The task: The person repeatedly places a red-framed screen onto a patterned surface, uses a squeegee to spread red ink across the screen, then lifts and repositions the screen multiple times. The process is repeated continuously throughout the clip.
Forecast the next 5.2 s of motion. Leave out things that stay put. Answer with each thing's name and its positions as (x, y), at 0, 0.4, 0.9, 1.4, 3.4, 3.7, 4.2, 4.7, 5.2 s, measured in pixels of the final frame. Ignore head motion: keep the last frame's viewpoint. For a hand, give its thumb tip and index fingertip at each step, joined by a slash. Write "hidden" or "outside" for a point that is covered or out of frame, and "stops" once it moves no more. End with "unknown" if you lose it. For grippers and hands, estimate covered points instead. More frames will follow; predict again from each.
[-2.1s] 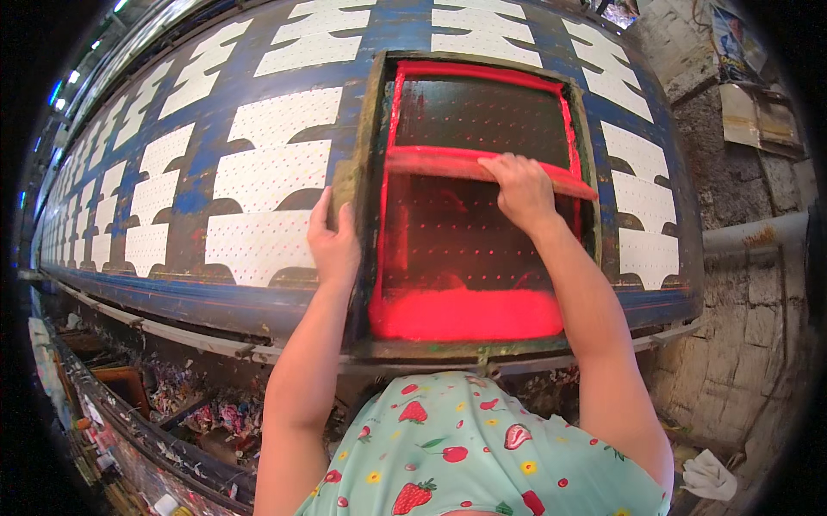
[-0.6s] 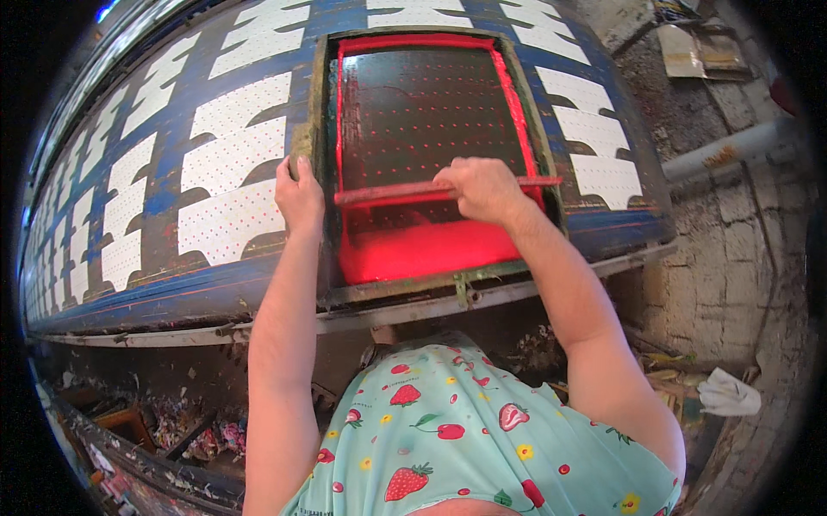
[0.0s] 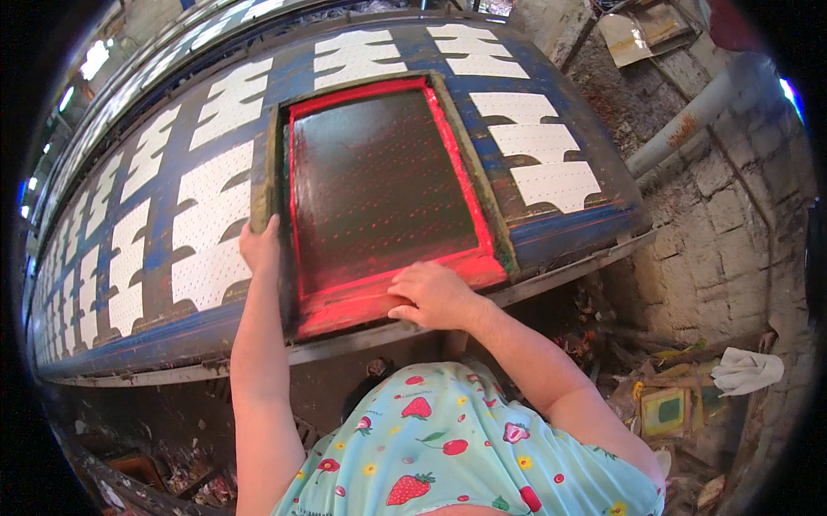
wooden printing screen with red border: (381, 193) (381, 191) (379, 189) (410, 173) (537, 157) stops
red-stained squeegee: (401, 294) (402, 294) (403, 299) (436, 282) (588, 231) (575, 215) (524, 112) (503, 79) (518, 107)
left hand: (275, 216)/(261, 220) (265, 222)/(254, 226) (269, 226)/(261, 227) (275, 208)/(269, 207) (469, 167)/(450, 160) (466, 163)/(446, 157) (461, 174)/(442, 166) (459, 180)/(442, 174) (458, 172)/(439, 170)
right hand: (392, 317)/(395, 293) (492, 224)/(496, 201) (488, 226)/(484, 215) (514, 200)/(509, 194) (600, 228)/(584, 222) (588, 214)/(572, 202) (527, 115)/(514, 111) (507, 80)/(492, 76) (525, 108)/(512, 106)

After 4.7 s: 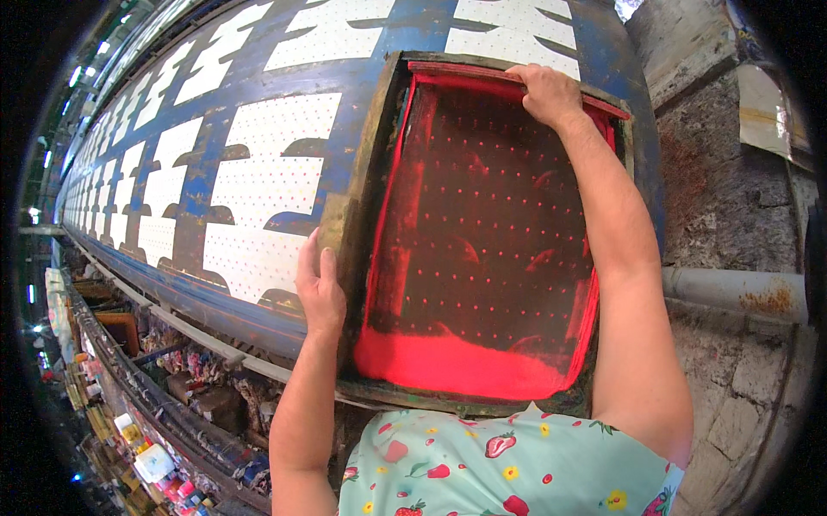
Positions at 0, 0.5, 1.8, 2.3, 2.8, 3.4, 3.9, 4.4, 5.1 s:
wooden printing screen with red border: (485, 226) (489, 236) (506, 251) (507, 241) (582, 261) (629, 378) (553, 416) (561, 355) (582, 160)
red-stained squeegee: (521, 84) (514, 141) (477, 386) (473, 389) (560, 404) (633, 433) (619, 411) (633, 330) (659, 224)
left hand: (326, 248)/(321, 228) (331, 236)/(321, 220) (337, 220)/(324, 214) (335, 231)/(324, 222) (368, 246)/(352, 236) (436, 513)/(418, 509) outside outside (527, 380)/(504, 389)
right hand: (531, 86)/(510, 72) (525, 148)/(508, 135) (595, 344)/(614, 309) (618, 340)/(618, 303) (688, 321)/(680, 282) (732, 316)/(705, 288) (688, 289)/(653, 280) (640, 175)/(602, 186) (649, 64)/(612, 59)

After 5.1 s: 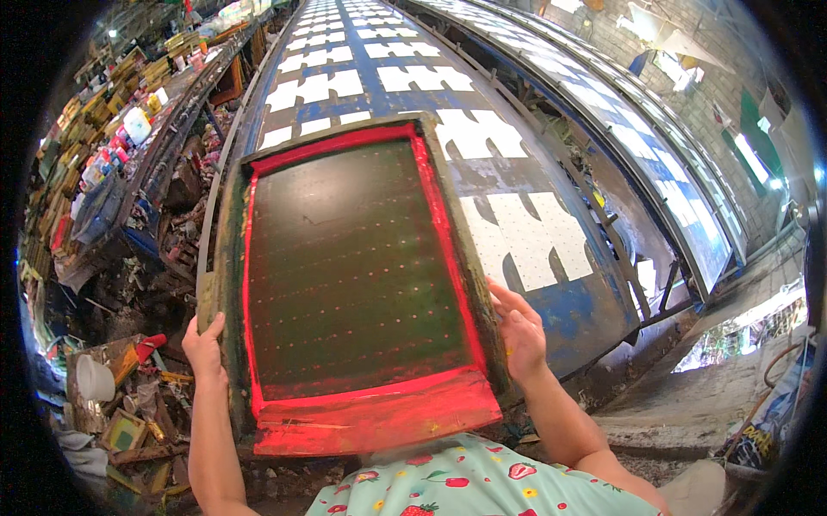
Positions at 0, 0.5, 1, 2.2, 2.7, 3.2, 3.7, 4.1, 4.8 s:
wooden printing screen with red border: (353, 277) (523, 295) (579, 259) (627, 308) (603, 335) (559, 258) (547, 238) (526, 256) (539, 248)
red-stained squeegee: (377, 415) (537, 418) (601, 365) (673, 330) (655, 321) (614, 245) (603, 224) (601, 229) (592, 223)
left hand: (218, 313)/(213, 305) (350, 325)/(333, 312) (450, 291)/(430, 280) (597, 438)/(581, 448) (600, 462)/(586, 479) (589, 361)/(584, 373) (585, 326)/(581, 339) (579, 326)/(575, 338) (575, 335)/(568, 352)
right hand: (512, 313)/(490, 284) (634, 327)/(610, 302) (667, 289)/(646, 268) (663, 239)/(636, 237) (624, 243)/(602, 246) (551, 183)/(531, 186) (539, 162)/(517, 169) (573, 195)/(564, 191) (591, 218)/(586, 228)

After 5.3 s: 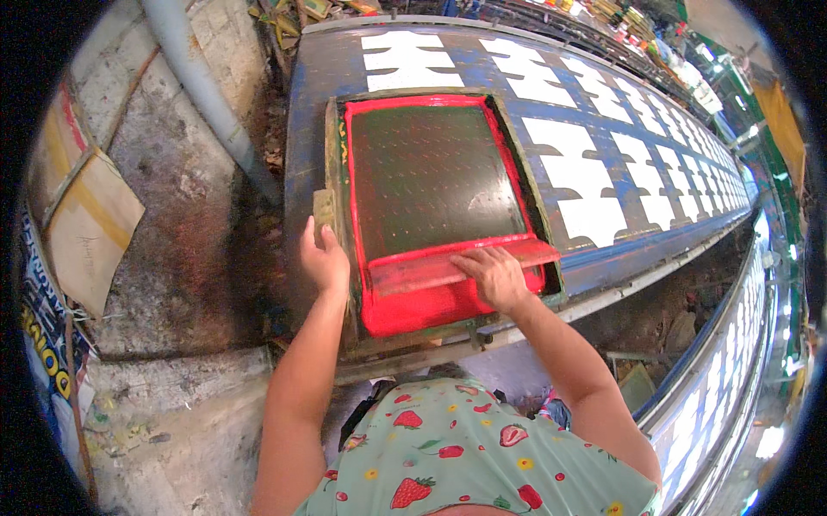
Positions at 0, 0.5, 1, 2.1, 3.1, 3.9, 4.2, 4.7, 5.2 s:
wooden printing screen with red border: (437, 204) (432, 203) (425, 201) (437, 212) (546, 187) (586, 191) (570, 193) (579, 189) (578, 186)
red-stained squeegee: (463, 267) (430, 133) (423, 104) (468, 317) (558, 281) (603, 275) (616, 272) (615, 261) (595, 214)
left hand: (325, 227)/(310, 217) (317, 240)/(304, 229) (312, 242)/(304, 241) (334, 228)/(321, 227) (448, 192)/(431, 187) (513, 204)/(501, 200) (511, 205)/(496, 200) (518, 194)/(494, 191) (521, 198)/(502, 193)
right hand: (475, 273)/(455, 257) (437, 140)/(420, 130) (428, 103)/(414, 98) (455, 336)/(455, 310) (606, 231)/(604, 224) (635, 241)/(637, 229) (627, 280)/(620, 268) (624, 262)/(614, 256) (605, 219)/(594, 207)

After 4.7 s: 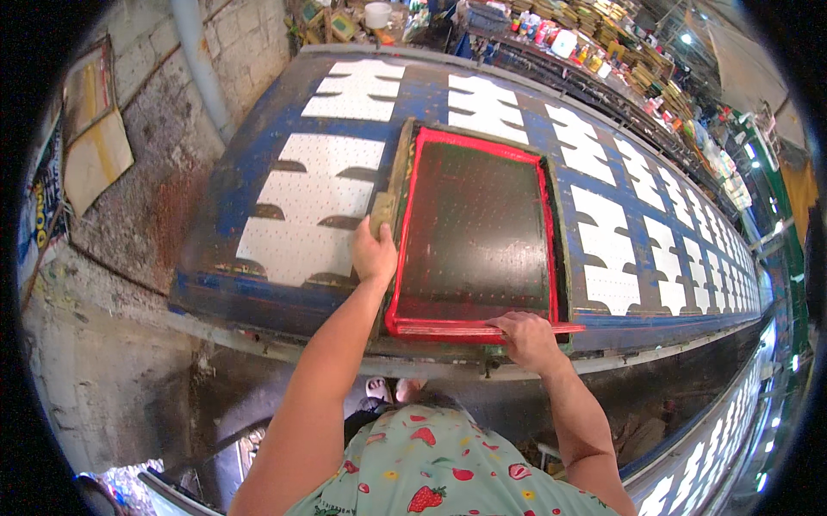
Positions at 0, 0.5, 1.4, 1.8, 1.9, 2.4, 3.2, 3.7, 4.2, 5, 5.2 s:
wooden printing screen with red border: (476, 235) (470, 230) (462, 233) (470, 234) (470, 235) (476, 237) (494, 229) (584, 251) (606, 262) (604, 268) (610, 262)
red-stained squeegee: (488, 329) (484, 268) (482, 147) (488, 193) (488, 221) (486, 336) (477, 326) (577, 339) (604, 344) (621, 333) (622, 330)
left hand: (386, 224)/(366, 217) (383, 228)/(369, 219) (359, 237)/(354, 233) (363, 229)/(359, 231) (365, 226)/(362, 228) (392, 234)/(374, 230) (392, 196)/(381, 190) (507, 238)/(497, 229) (546, 257)/(536, 248) (549, 262)/(537, 253) (554, 254)/(542, 246)
right hand: (508, 335)/(492, 323) (503, 276)/(488, 259) (498, 152)/(486, 141) (503, 196)/(491, 187) (504, 223)/(492, 215) (487, 346)/(487, 328) (562, 295)/(565, 289) (628, 303)/(625, 300) (643, 313)/(641, 308) (627, 339)/(621, 327) (629, 337)/(620, 326)

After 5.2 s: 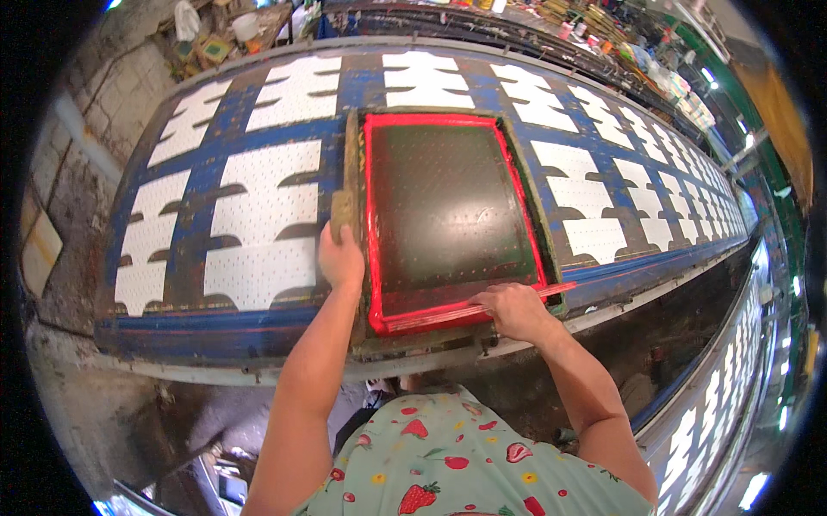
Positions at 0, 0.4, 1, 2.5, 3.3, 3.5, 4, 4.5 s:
wooden printing screen with red border: (450, 213) (441, 214) (437, 211) (450, 222) (452, 221) (448, 217) (459, 216) (532, 200)
red-stained squeegee: (481, 306) (470, 283) (442, 139) (477, 309) (456, 328) (456, 330) (468, 330) (547, 301)
left hand: (347, 226)/(337, 219) (348, 228)/(338, 219) (341, 237)/(330, 231) (353, 221)/(329, 218) (326, 234)/(313, 234) (328, 237)/(317, 234) (326, 238)/(317, 234) (425, 208)/(414, 202)
right hand: (494, 315)/(477, 300) (485, 287)/(467, 272) (451, 140)/(438, 133) (472, 313)/(465, 299) (537, 263)/(537, 247) (532, 262)/(530, 248) (544, 253)/(541, 244) (595, 235)/(591, 229)

